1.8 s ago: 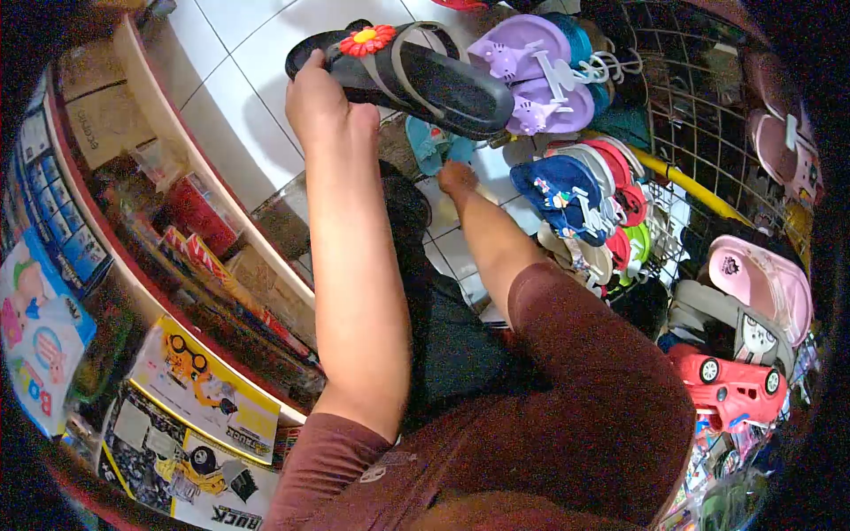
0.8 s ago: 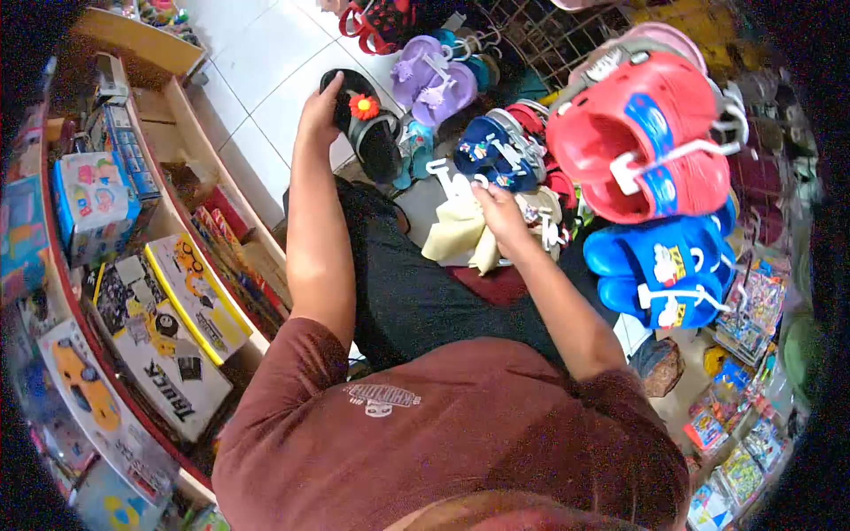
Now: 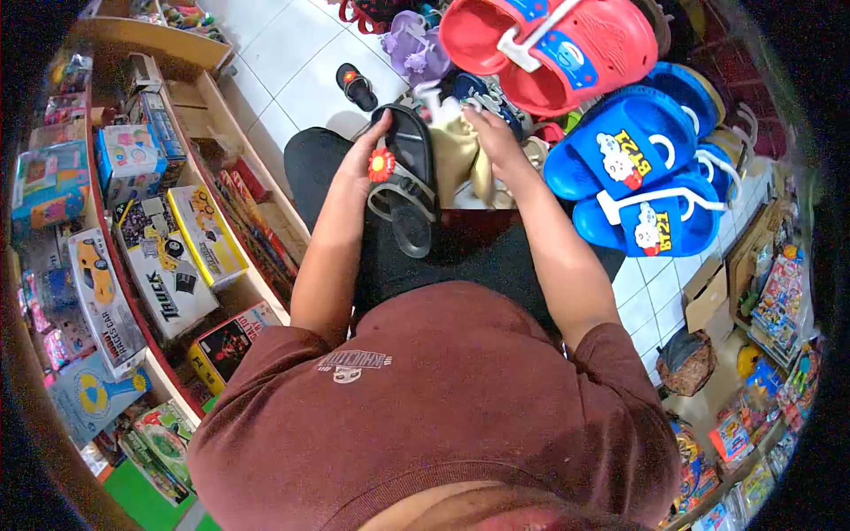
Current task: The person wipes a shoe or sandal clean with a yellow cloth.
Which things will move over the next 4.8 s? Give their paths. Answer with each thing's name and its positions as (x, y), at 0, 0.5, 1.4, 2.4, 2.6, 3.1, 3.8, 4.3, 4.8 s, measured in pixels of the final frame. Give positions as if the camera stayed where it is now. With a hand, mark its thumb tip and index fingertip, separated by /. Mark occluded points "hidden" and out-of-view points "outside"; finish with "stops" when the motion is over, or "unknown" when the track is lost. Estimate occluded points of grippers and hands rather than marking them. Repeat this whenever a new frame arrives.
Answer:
black sandal with orange flower: (402, 178) (419, 147) (434, 133) (415, 135) (422, 135) (439, 152) (426, 150) (407, 125) (407, 125)
pale yellow cloth: (460, 154) (479, 157) (456, 130) (431, 114) (459, 143) (477, 160) (438, 127) (467, 181) (456, 188)
left hand: (385, 112)/(405, 117) (375, 102)/(403, 112) (397, 98)/(423, 111) (393, 84)/(413, 94) (409, 90)/(420, 98) (437, 102)/(441, 112) (423, 103)/(425, 107) (380, 87)/(384, 100) (393, 87)/(386, 99)
right hand: (468, 105)/(455, 117) (460, 110)/(466, 116) (438, 124)/(447, 96) (431, 134)/(429, 104) (442, 121)/(437, 97) (458, 105)/(451, 88) (428, 133)/(424, 103) (439, 155)/(433, 149) (450, 178)/(440, 166)

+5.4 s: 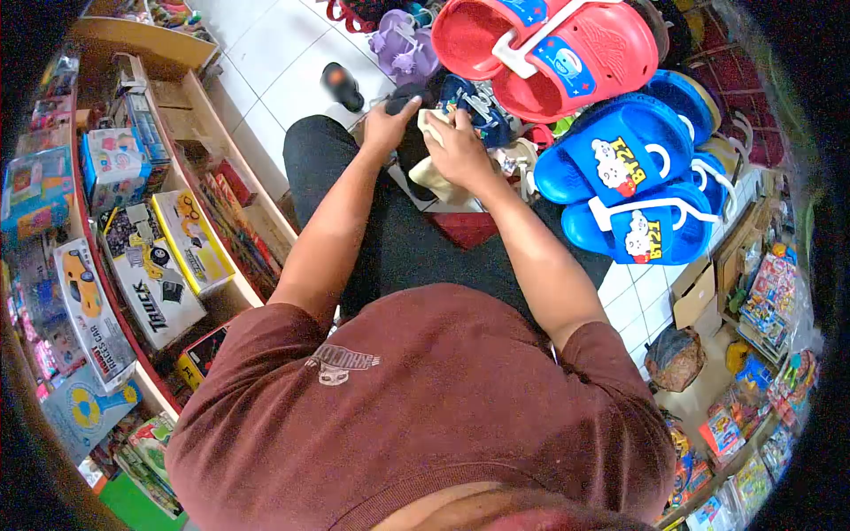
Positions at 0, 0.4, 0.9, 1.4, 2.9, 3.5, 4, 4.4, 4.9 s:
black sandal with orange flower: (410, 133) (401, 131) (404, 130) (424, 143) (397, 109) (390, 104) (425, 147) (393, 115) (396, 99)
pale yellow cloth: (436, 162) (435, 179) (449, 202) (440, 142) (444, 138) (447, 130) (459, 133) (434, 118) (439, 167)
left hand: (411, 101)/(398, 107) (393, 92)/(381, 103) (390, 91)/(382, 105) (429, 113)/(422, 121) (381, 83)/(379, 102) (352, 76)/(372, 87) (408, 91)/(421, 111) (356, 78)/(380, 88) (339, 80)/(372, 73)
right hand: (426, 141)/(426, 119) (430, 163)/(418, 144) (432, 177)/(424, 171) (426, 133)/(434, 95) (455, 116)/(457, 103) (423, 144)/(413, 118) (474, 99)/(471, 83) (419, 141)/(410, 119) (425, 128)/(439, 107)

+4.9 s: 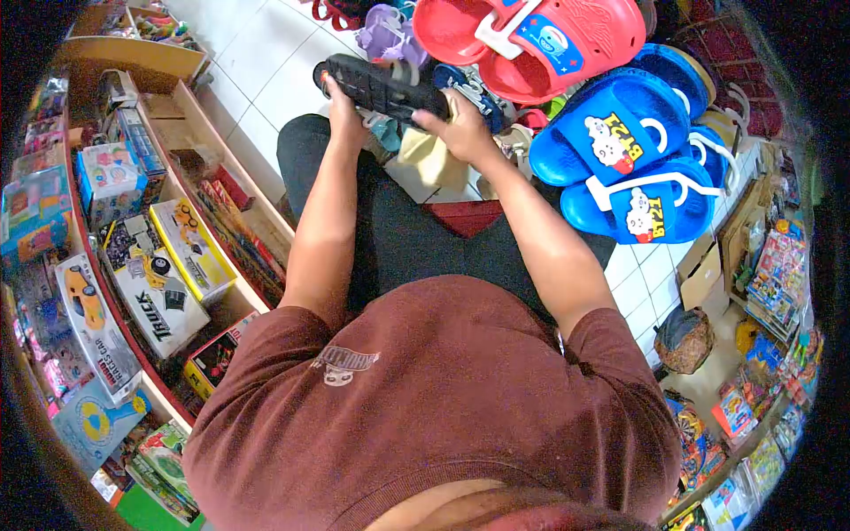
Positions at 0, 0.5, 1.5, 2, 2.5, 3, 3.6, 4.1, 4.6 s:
black sandal with orange flower: (385, 92) (378, 112) (400, 129) (390, 115) (414, 136) (407, 133) (400, 121) (400, 114) (390, 107)
pale yellow cloth: (433, 157) (440, 166) (426, 91) (427, 154) (455, 114) (432, 86) (459, 151) (447, 146) (420, 126)
left hand: (326, 78)/(360, 68) (326, 72)/(361, 71) (388, 78)/(409, 90) (368, 75)/(395, 80) (409, 89)/(422, 103) (389, 77)/(413, 95) (376, 72)/(406, 88) (367, 71)/(388, 90) (355, 76)/(375, 95)
right hand: (416, 118)/(429, 97) (410, 158)/(413, 115) (428, 109)/(419, 79) (420, 111)/(418, 88) (475, 80)/(468, 73) (442, 119)/(430, 108) (431, 116)/(425, 99) (427, 116)/(433, 102) (418, 140)/(406, 112)

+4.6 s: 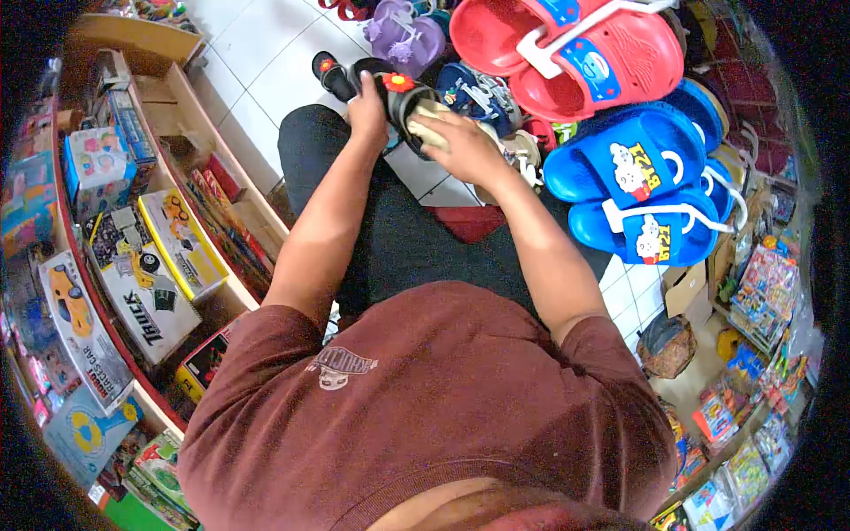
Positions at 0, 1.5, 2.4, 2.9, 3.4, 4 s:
black sandal with orange flower: (400, 105) (413, 94) (421, 96) (412, 128) (406, 101) (411, 108)
pale yellow cloth: (433, 129) (427, 166) (456, 174) (466, 111) (468, 142) (460, 128)
left hand: (367, 71)/(384, 92) (392, 63)/(394, 92) (377, 63)/(420, 89) (384, 112)/(403, 108) (390, 100)/(398, 103) (397, 104)/(404, 108)
right hand: (430, 143)/(420, 113) (417, 128)/(419, 119) (426, 137)/(448, 110) (450, 143)/(432, 112) (457, 130)/(488, 90) (441, 142)/(424, 118)

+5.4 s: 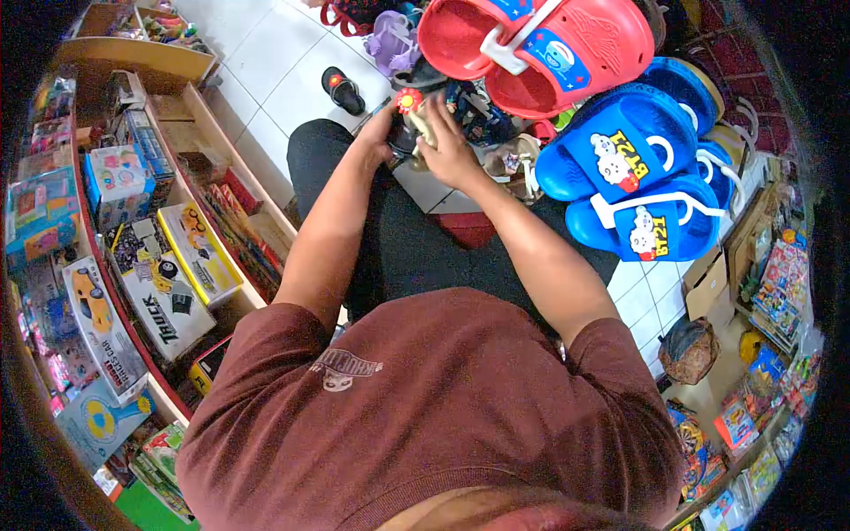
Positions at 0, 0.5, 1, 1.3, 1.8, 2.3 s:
black sandal with orange flower: (412, 106) (409, 104) (435, 122) (434, 121) (402, 94) (421, 118)
pale yellow cloth: (422, 133) (454, 128) (451, 151) (451, 143) (413, 154) (427, 162)
left hand: (402, 95)/(425, 104) (393, 102)/(397, 112) (426, 115)/(425, 123) (424, 115)/(425, 123) (384, 92)/(398, 97) (417, 104)/(427, 109)
right hand: (418, 140)/(428, 98) (473, 99)/(483, 96) (481, 97)/(469, 102) (479, 100)/(470, 101) (414, 148)/(415, 138) (451, 105)/(435, 108)

